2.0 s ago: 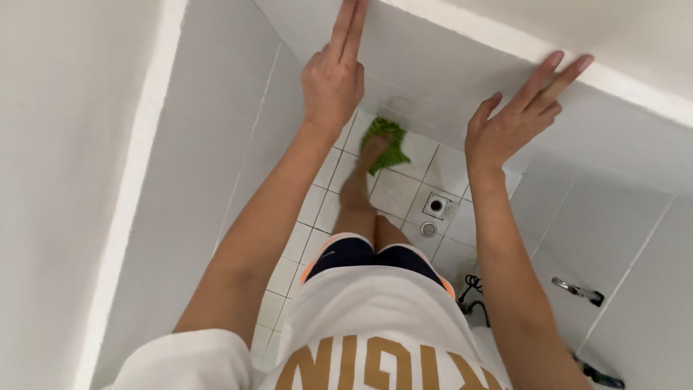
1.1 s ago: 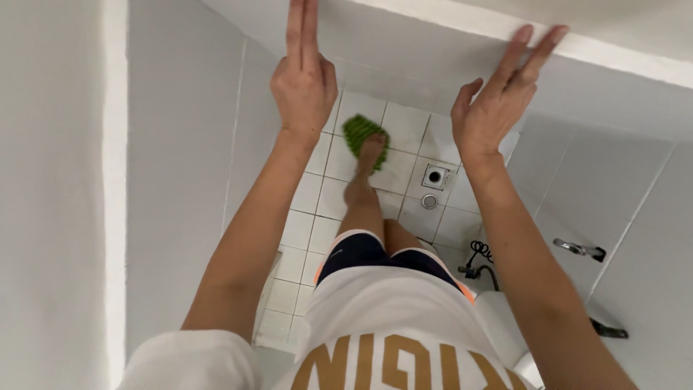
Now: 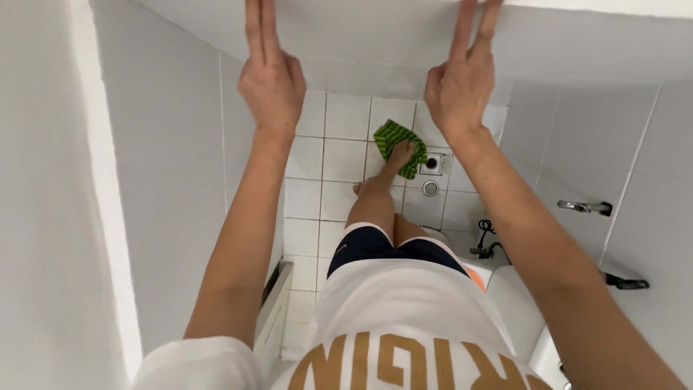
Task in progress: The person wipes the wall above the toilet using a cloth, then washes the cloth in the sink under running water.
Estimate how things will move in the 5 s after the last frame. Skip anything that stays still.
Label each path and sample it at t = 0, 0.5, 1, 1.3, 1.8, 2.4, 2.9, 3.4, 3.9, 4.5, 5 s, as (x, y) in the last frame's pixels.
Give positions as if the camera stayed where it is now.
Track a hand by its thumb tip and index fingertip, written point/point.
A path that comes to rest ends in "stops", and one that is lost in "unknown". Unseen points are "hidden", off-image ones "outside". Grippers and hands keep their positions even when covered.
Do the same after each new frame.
green striped cloth: (400, 147) (400, 147) (400, 147) (400, 147) (400, 147) (400, 147) (400, 147) (400, 147) (416, 167) (423, 160) (432, 169)
left hand: (271, 61)/(262, 3) (386, 78)/(423, 26) (464, 53)/outside (473, 47)/(544, 5) (472, 33)/outside (497, 78)/(558, 39) (491, 109)/(546, 86) (447, 148)/(464, 142) (409, 147)/(412, 144) (419, 157)/(433, 147) (436, 165)/(437, 163)
right hand: (457, 74)/(476, 14) (458, 72)/outside (445, 277)/(455, 262) (420, 263)/(427, 254) (428, 247)/(434, 238) (423, 249)/(430, 240) (405, 271)/(409, 261) (431, 221)/(434, 214) (408, 177)/(420, 181) (425, 165)/(431, 166) (449, 166)/(446, 159)

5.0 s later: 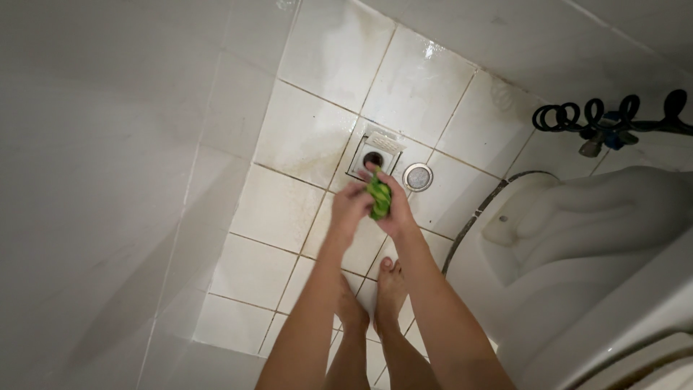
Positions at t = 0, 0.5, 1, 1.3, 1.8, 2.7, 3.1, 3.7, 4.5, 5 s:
green striped cloth: (377, 197) (370, 181) (381, 164) hidden hidden hidden (410, 374) hidden hidden hidden
left hand: (371, 197)/(369, 188) (348, 161)/(361, 166) (390, 170)/(386, 169) (383, 167)/(379, 171) (380, 170)/(377, 176) (398, 207)/(393, 204) (350, 370)/(349, 288) unknown
right hand: (383, 174)/(368, 168) (369, 170)/(363, 160) (377, 144)/(371, 164) (373, 150)/(368, 169) (373, 152)/(370, 170) (385, 174)/(378, 202) (417, 382)/(445, 280) unknown

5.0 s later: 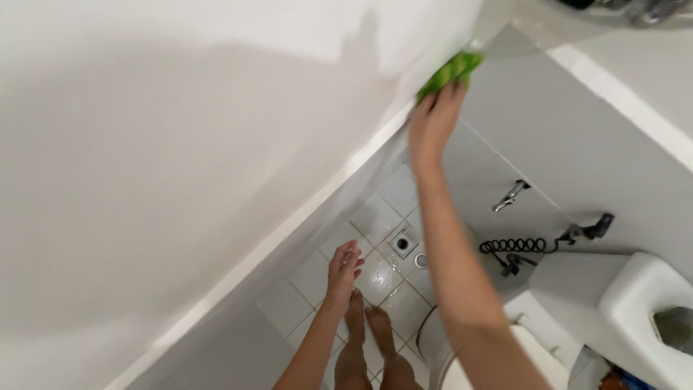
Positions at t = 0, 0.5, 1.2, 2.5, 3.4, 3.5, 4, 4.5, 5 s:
green striped cloth: (449, 75) (342, 201) (151, 368) outside outside outside outside (143, 387) outside
left hand: (354, 250)/(355, 243) (316, 325)/(317, 312) outside/(273, 379) (293, 377)/(293, 369) outside outside outside/(290, 385) outside outside
right hand: (433, 94)/(447, 72) (329, 223)/(327, 206) (164, 369)/(121, 388) outside outside outside outside (151, 387)/outside (170, 372)/(142, 389)

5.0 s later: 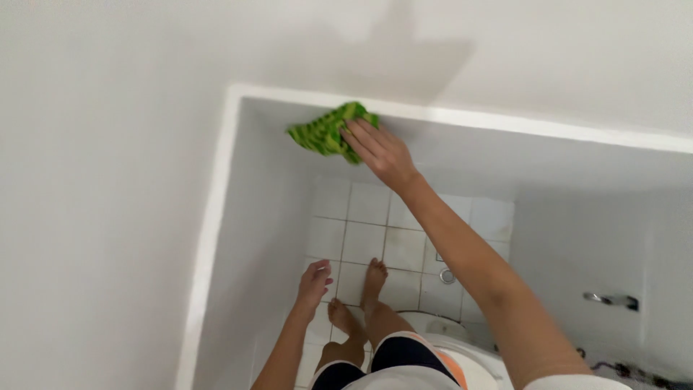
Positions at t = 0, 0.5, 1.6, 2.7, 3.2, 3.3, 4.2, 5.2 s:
green striped cloth: (336, 131) (629, 159) outside outside outside outside (591, 342) (509, 269)
left hand: (328, 267)/(328, 262) (386, 240)/(384, 237) (561, 235)/(558, 233) (621, 329)/(620, 325) (626, 317)/(623, 313) (618, 306)/(616, 301) (633, 352)/(610, 344) (531, 268)/(517, 263)
right hand: (361, 139)/(348, 129) (657, 166)/(654, 157) outside outside outside outside outside (596, 292)/(609, 307)

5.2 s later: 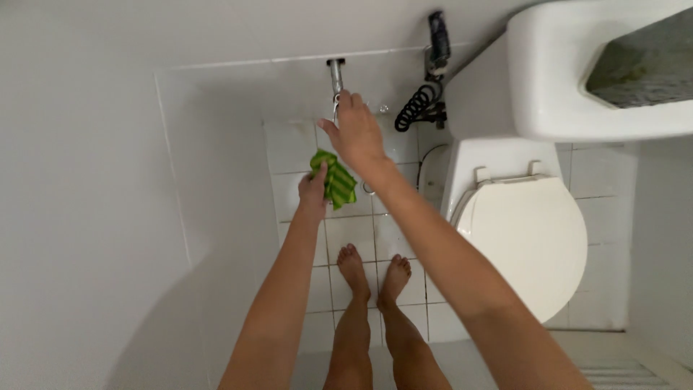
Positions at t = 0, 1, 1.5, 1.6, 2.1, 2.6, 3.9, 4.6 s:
green striped cloth: (335, 179) (310, 153) (300, 157) stops
left hand: (324, 164)/(324, 170) (288, 182)/(261, 163) (305, 313)/(284, 299) (300, 330)/(280, 316) (278, 349)/(264, 335) (270, 343)/(261, 328) (280, 347)/(276, 331) (283, 339)/(277, 323)
right hand: (326, 123)/(344, 100) (360, 163)/(354, 142) (378, 260)/(368, 242) (386, 276)/(374, 258) (437, 249)/(420, 230) (444, 257)/(430, 245) (466, 299)/(454, 282) (463, 295)/(451, 278)

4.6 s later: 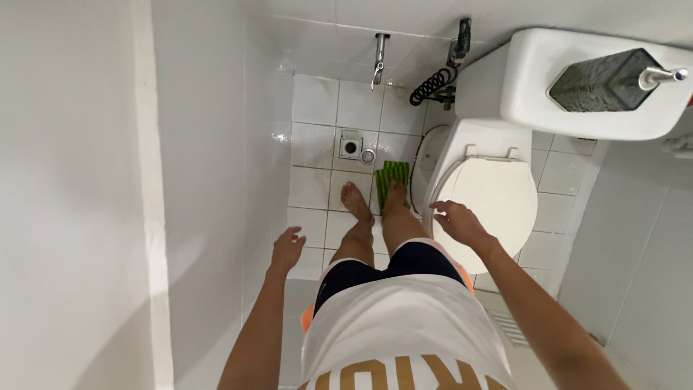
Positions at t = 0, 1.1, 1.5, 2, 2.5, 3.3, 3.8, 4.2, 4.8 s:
left hand: (303, 236)/(299, 227) (307, 244)/(301, 236) (311, 230)/(304, 222) (320, 229)/(313, 217) (300, 325)/(293, 315) (291, 316)/(286, 307) (293, 314)/(288, 303) (290, 310)/(285, 300) (320, 292)/(314, 282)
right hand: (437, 217)/(432, 207) (446, 211)/(442, 203) (449, 193)/(444, 185) (433, 179)/(429, 172) (398, 256)/(395, 247) (415, 247)/(411, 239) (411, 267)/(407, 259) (397, 237)/(392, 229) (447, 275)/(441, 266)

